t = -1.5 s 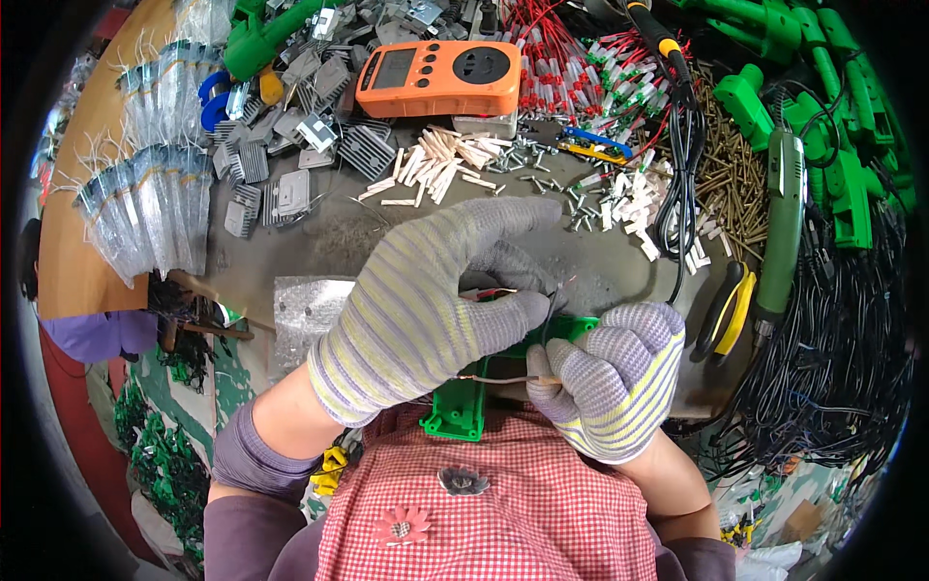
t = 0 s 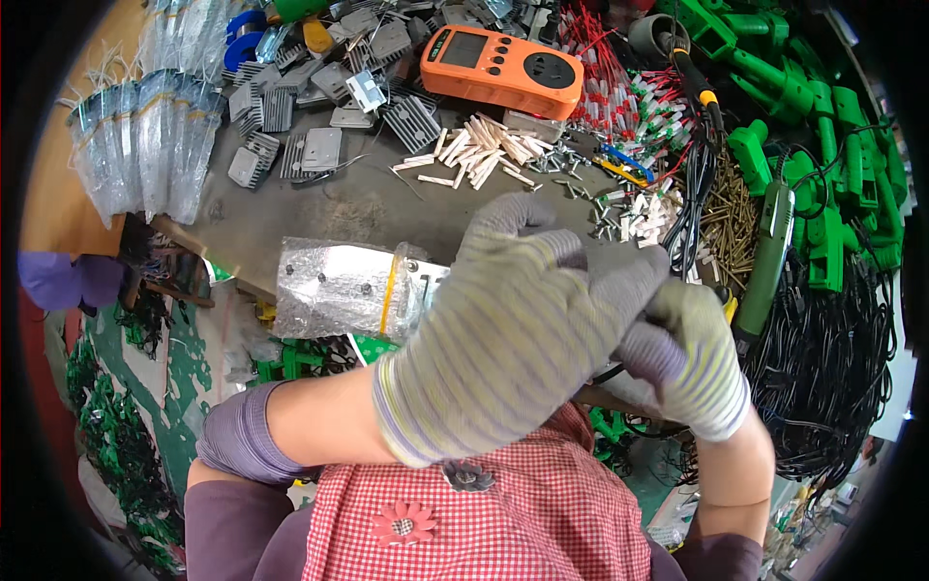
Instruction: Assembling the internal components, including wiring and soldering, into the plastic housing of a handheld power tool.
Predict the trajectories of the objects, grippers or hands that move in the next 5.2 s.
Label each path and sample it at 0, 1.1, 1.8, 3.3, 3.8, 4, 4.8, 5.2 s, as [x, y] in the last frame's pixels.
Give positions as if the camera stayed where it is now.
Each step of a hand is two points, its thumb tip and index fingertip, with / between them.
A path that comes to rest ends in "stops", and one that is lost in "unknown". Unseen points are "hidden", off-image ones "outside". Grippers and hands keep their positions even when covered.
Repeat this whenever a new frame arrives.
black and yellow soldering iron: [697, 81] [697, 81] [697, 81] [817, 133] [750, 242] [682, 215] [674, 212] [749, 264]
strand of solder wire: [380, 163] [380, 163] [380, 163] hidden [514, 274] [534, 262] [532, 245] [360, 212]
left hand: [578, 335]/[664, 245] [574, 343]/[646, 236] [561, 346]/[655, 251] [381, 165]/[381, 160] [484, 263]/[505, 251] [498, 257]/[515, 241] [492, 249]/[504, 234] [430, 331]/[432, 321]
right hand: [605, 353]/[617, 332] [614, 360]/[611, 366] [601, 357]/[613, 346] [845, 151]/[838, 136] [812, 198]/[783, 186] [738, 152]/[721, 151] [734, 153]/[711, 152] [801, 207]/[769, 197]

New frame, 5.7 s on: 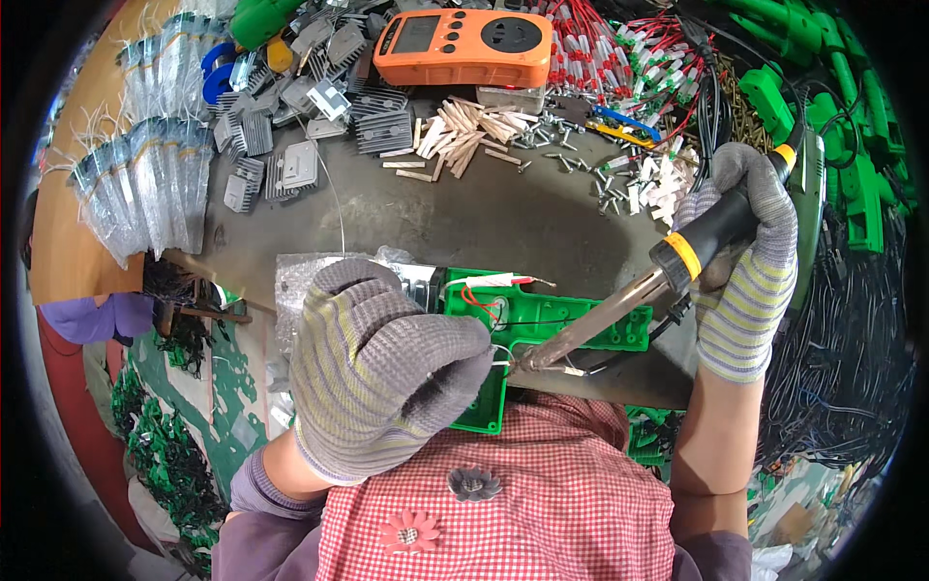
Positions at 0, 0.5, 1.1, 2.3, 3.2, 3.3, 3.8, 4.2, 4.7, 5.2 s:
black and yellow soldering iron: [678, 257] [676, 254] [807, 276] [743, 220] [781, 91] [731, 48] [686, 31] stops
strand of solder wire: [341, 225] [339, 229] [336, 208] hidden hidden hidden [403, 239] stops
green tool housing with wiring and wrapped plate: [493, 317] [493, 317] [493, 317] [493, 317] [493, 317] [493, 317] [490, 313] [495, 314] [506, 299] [517, 299]
left hand: [458, 353]/[467, 340] [467, 354]/[474, 341] [417, 317]/[425, 303] [553, 282]/[619, 195] [414, 167]/[426, 104] [423, 166]/[438, 106] [483, 386]/[492, 354] [477, 385]/[484, 358] [491, 383]/[500, 365] [507, 397]/[508, 370]
right hand: [761, 156]/[719, 166] [761, 157]/[717, 168] [865, 217]/[840, 193] [792, 174]/[782, 149] [789, 121]/[788, 91] [728, 79]/[733, 43] [584, 419]/[624, 404] [583, 384]/[612, 353] [595, 399]/[603, 366] [574, 384]/[600, 352]

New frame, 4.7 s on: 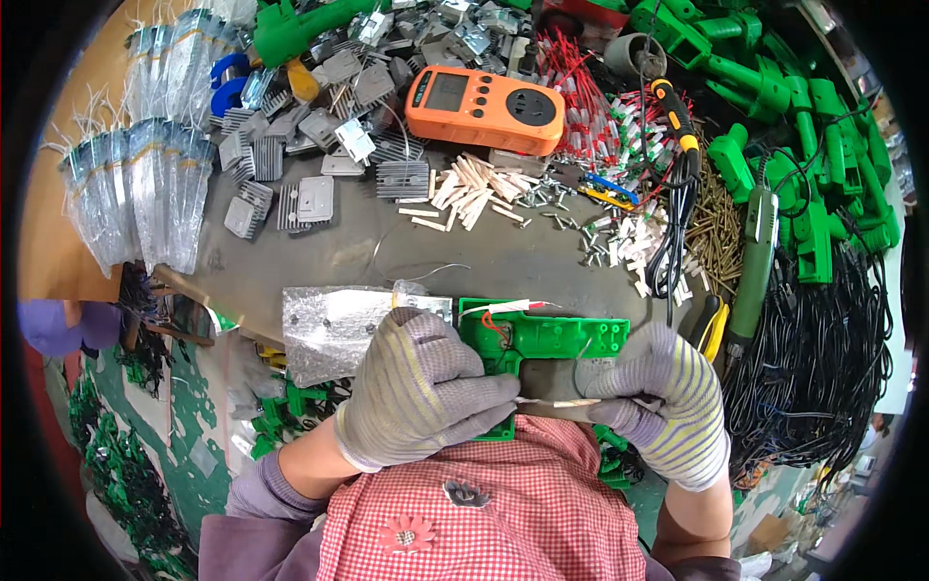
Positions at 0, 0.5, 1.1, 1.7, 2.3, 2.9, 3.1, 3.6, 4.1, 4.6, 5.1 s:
green tool housing with wiring and wrapped plate: [505, 337] [515, 337] [518, 337] [517, 337] [519, 336] [524, 336] [518, 335] [534, 338] [528, 339] [520, 340] [520, 338]
left hand: [495, 410]/[508, 392] [508, 421]/[511, 397] [494, 417]/[494, 393] [502, 411]/[516, 386] [495, 406]/[504, 390] [507, 406]/[509, 388] [501, 408]/[506, 389] [517, 420]/[516, 396] [513, 425]/[500, 411] [508, 402]/[511, 383] [506, 392]/[505, 377]
right hand: [588, 417]/[594, 390] [572, 405]/[593, 378] [549, 403]/[557, 391] [551, 405]/[550, 396] [560, 394]/[565, 382] [551, 393]/[557, 382] [561, 397]/[569, 384] [558, 415]/[572, 394] [568, 410]/[574, 394] [567, 396]/[575, 385] [552, 391]/[569, 385]

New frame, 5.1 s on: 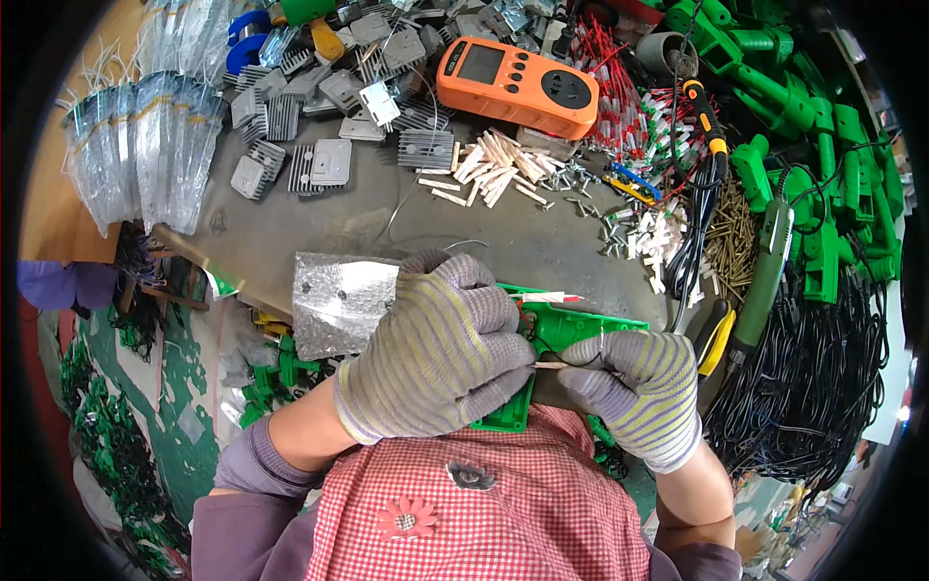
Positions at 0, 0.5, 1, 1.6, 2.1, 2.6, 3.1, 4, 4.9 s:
green tool housing with wiring and wrapped plate: [530, 324] [551, 322] [542, 321] [539, 317] [540, 321] [540, 318] [551, 320] [555, 322] [565, 327]
small white insulating sleeve: hidden hidden hidden hidden [637, 329] [614, 336] [619, 348] hidden hidden
left hand: [514, 379]/[515, 363] [571, 362]/[589, 333] [549, 359]/[559, 340] [553, 351]/[560, 334] [558, 351]/[560, 333] [560, 357]/[563, 336] [570, 370]/[570, 343] [568, 367]/[579, 342] [566, 375]/[565, 363]
right hand: [561, 381]/[578, 376] [581, 392]/[604, 364] [680, 277]/[687, 270] [656, 272]/[659, 262] [640, 339]/[650, 316] [622, 345]/[625, 330] [618, 363]/[630, 340] [599, 371]/[609, 347] [623, 371]/[629, 355]

